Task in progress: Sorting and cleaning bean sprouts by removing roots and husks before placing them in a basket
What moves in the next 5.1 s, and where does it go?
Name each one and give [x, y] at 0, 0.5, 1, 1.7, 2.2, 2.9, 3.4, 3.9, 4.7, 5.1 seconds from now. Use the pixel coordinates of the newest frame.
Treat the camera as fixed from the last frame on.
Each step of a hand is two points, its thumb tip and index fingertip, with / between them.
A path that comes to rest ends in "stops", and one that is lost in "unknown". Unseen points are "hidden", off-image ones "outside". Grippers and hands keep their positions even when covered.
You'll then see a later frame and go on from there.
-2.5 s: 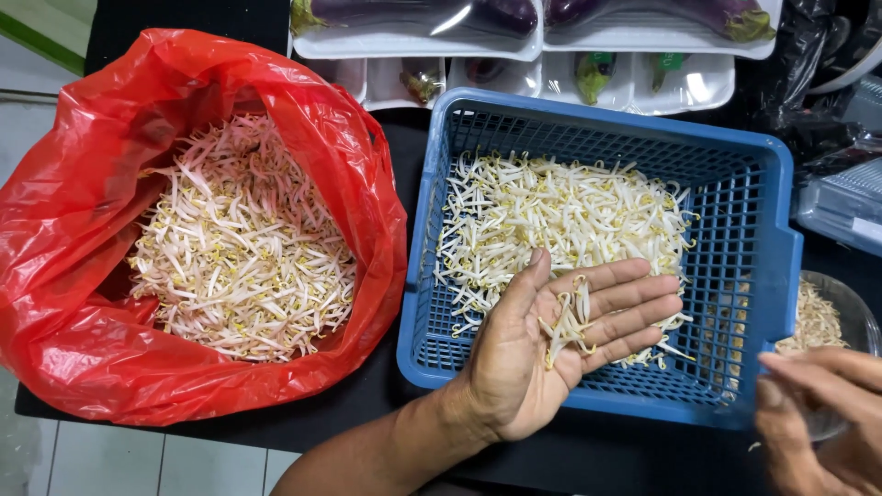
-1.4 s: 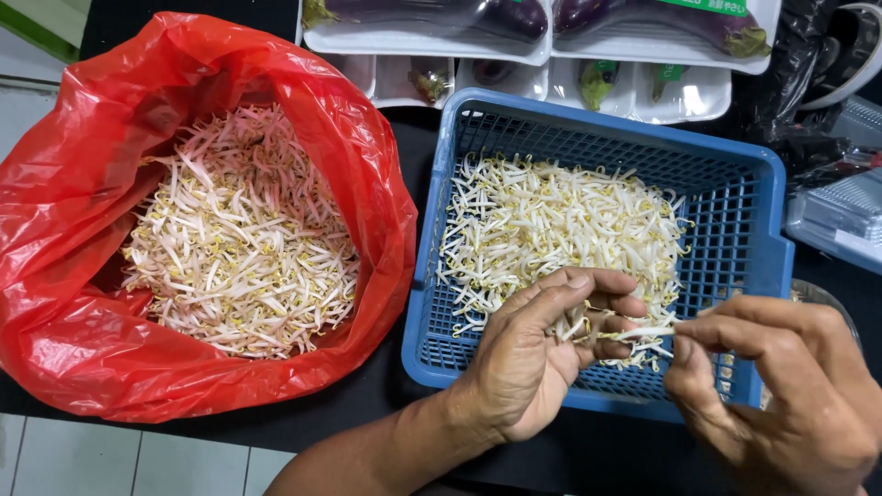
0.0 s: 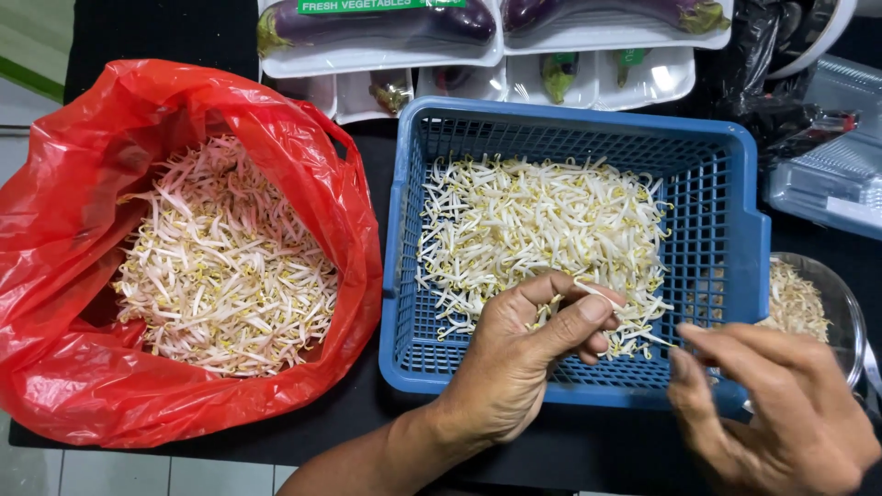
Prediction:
handful of bean sprouts: hidden [549, 313] [552, 316] [535, 310] [538, 303] [536, 316] [536, 315] [539, 316] [538, 313] [528, 306]
single bean sprout: hidden hidden hidden hidden hidden [576, 315] [605, 299] [588, 306] hidden hidden
left hand: [602, 304]/[611, 308] [602, 307]/[600, 318] [522, 255]/[617, 267] [509, 255]/[599, 252] [524, 264]/[603, 256] [526, 267]/[592, 264] [591, 312]/[591, 314] [601, 318]/[600, 310] [509, 252]/[592, 259] [499, 250]/[576, 251]
right hand: [679, 357]/[689, 327] [609, 306]/[622, 300] [861, 343]/[854, 327] [527, 345]/[559, 328] [545, 337]/[533, 324] [600, 302]/[600, 295] [607, 303]/[613, 277] [612, 310]/[623, 299] [835, 339]/[835, 320] [549, 379]/[548, 365]

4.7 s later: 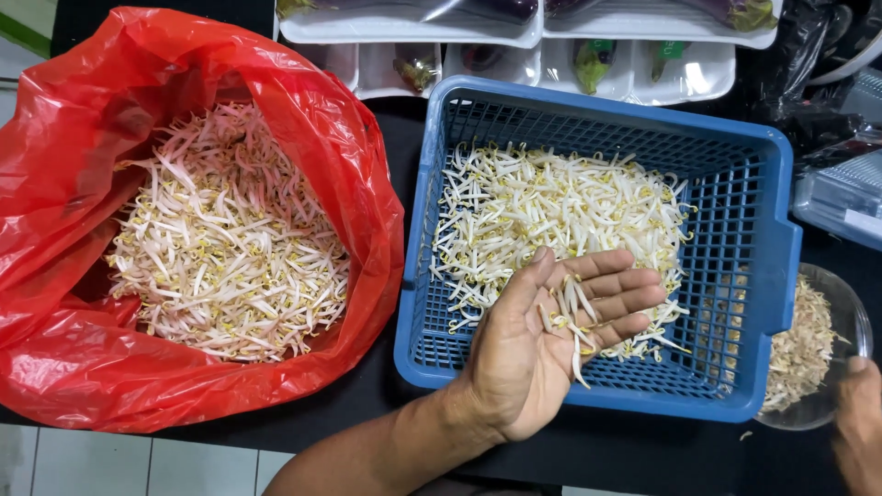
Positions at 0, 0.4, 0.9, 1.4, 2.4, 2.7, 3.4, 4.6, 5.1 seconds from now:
handful of bean sprouts: [572, 314] [560, 306] [568, 318] [587, 317] [590, 327] [589, 311] [573, 316] stops
single bean sprout: [577, 358] [571, 346] [634, 326] [646, 323] hidden hidden hidden hidden hidden
single bean sprout: hidden hidden hidden hidden hidden hidden [625, 326] [625, 308] [615, 296]
left hand: [547, 248]/[633, 261] [535, 246]/[614, 251] [578, 281]/[627, 284] [594, 301]/[629, 292] [595, 276]/[635, 302] [581, 262]/[651, 272] [580, 280]/[640, 275] [640, 326]/[646, 315] [635, 311]/[636, 320]
right hand: [843, 352]/[841, 331] [582, 383]/[583, 370] [669, 314]/[668, 312] [671, 313]/[679, 321] unknown

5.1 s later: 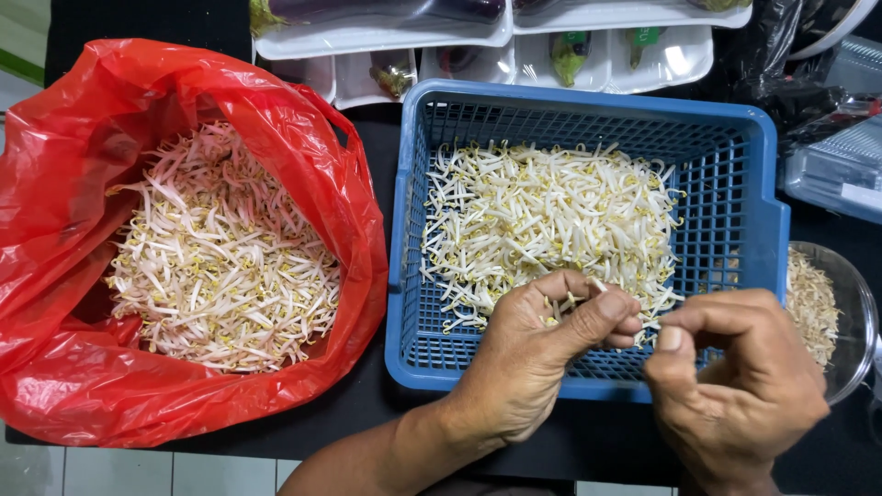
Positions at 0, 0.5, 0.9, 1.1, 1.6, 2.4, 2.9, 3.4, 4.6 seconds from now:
handful of bean sprouts: [562, 309] [579, 301] [577, 301] [577, 291] [563, 304] [575, 313] [569, 331] [563, 343] [553, 323]
single bean sprout: hidden hidden hidden [609, 313] [731, 310] hidden hidden hidden hidden
single bean sprout: hidden hidden hidden hidden [572, 264] [595, 276] [609, 289] [671, 319] hidden
left hand: [621, 300]/[624, 309] [594, 285]/[634, 257] [591, 287]/[628, 259] [594, 289]/[626, 261] [576, 284]/[611, 252] [576, 278]/[632, 262] [582, 282]/[647, 280] [598, 283]/[651, 297] [516, 243]/[626, 255]
right hand: [676, 313]/[671, 326] [829, 348]/[828, 339] [591, 320]/[604, 310] [621, 309]/[637, 312] [768, 321]/[771, 324] [633, 335]/[617, 315] [671, 290]/[674, 276] [691, 327]/[708, 319] [804, 338]/[822, 316]

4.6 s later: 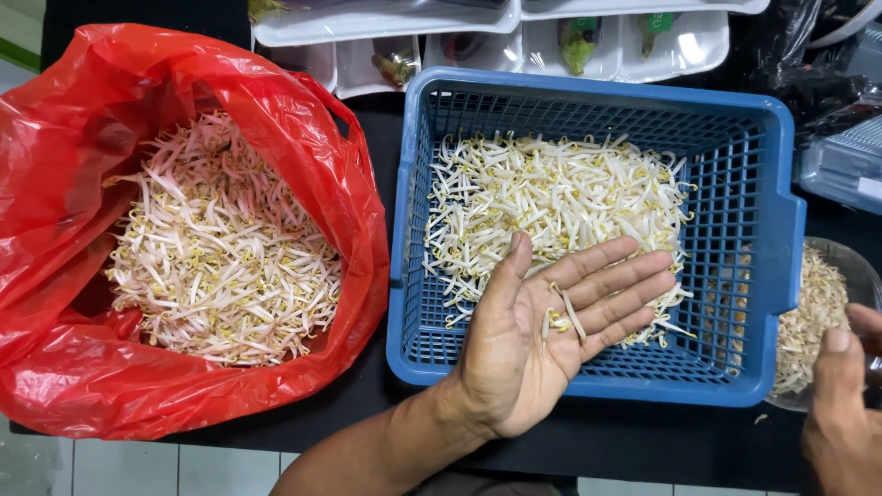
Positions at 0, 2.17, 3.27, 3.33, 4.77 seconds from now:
handful of bean sprouts: [562, 314] [589, 312] [550, 329] stops
left hand: [525, 231]/[639, 245] [580, 267]/[659, 286] [511, 240]/[609, 232] [517, 242]/[613, 228] [487, 240]/[603, 210]
right hand: [820, 332]/[839, 309] [862, 348]/[818, 375] [785, 314]/[784, 292] [806, 322]/[831, 296] [564, 385]/[595, 343]

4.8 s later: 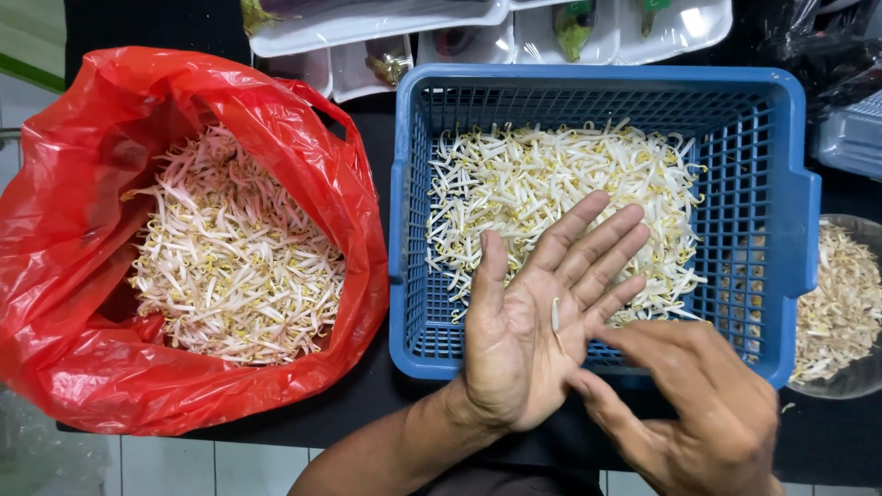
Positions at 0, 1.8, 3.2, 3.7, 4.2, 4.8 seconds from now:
handful of bean sprouts: hidden hidden [260, 256] [513, 310] [587, 280] [572, 267]
single bean sprout: hidden hidden hidden [513, 256] [573, 243] [640, 228]
left hand: [487, 231]/[606, 195] [317, 264]/[278, 216] [230, 206]/[245, 218] [478, 205]/[616, 189] [572, 186]/[679, 183] [649, 253]/[649, 231]

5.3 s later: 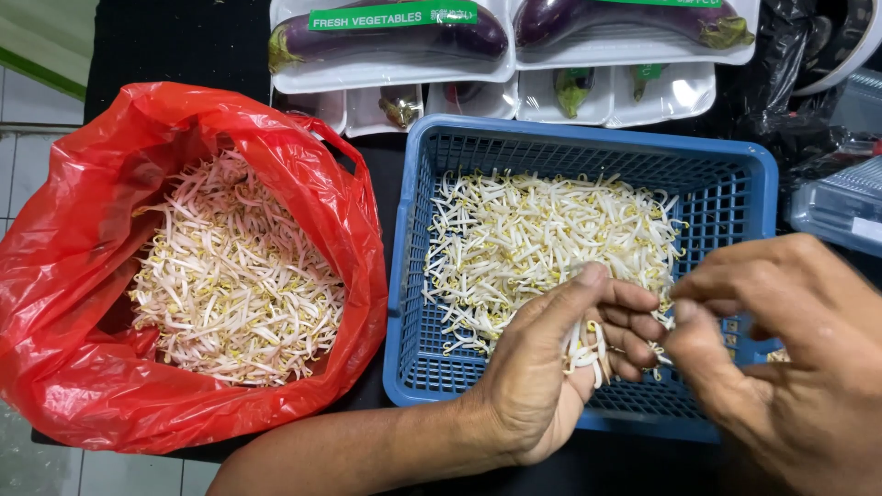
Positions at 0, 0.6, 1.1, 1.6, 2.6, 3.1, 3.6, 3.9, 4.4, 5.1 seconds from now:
handful of bean sprouts: [586, 349] [601, 361] [587, 355] [582, 340] [583, 343] [586, 353] [594, 344] [604, 354] [600, 350] [585, 342]
single bean sprout: hidden [625, 357] [625, 341] [644, 323] hidden hidden hidden hidden hidden hidden
single bean sprout: hidden hidden hidden hidden [604, 368] [652, 338] [679, 335] [692, 346] [685, 333] [654, 324]
left hand: [590, 268]/[652, 303] [559, 254]/[692, 287] [589, 281]/[679, 277] [650, 334]/[655, 324] [557, 254]/[657, 266] [606, 300]/[657, 308] [667, 346]/[668, 342] [671, 356]/[668, 355] [665, 340]/[666, 357] [661, 333]/[668, 324]
right hand: [695, 300]/[686, 296] [726, 415]/[717, 353] [653, 368]/[654, 339] [671, 331]/[683, 331] [643, 411]/[649, 368] [682, 351]/[684, 339] [716, 331]/[694, 314] [746, 317]/[706, 315] [689, 335]/[683, 326] [659, 340]/[659, 332]

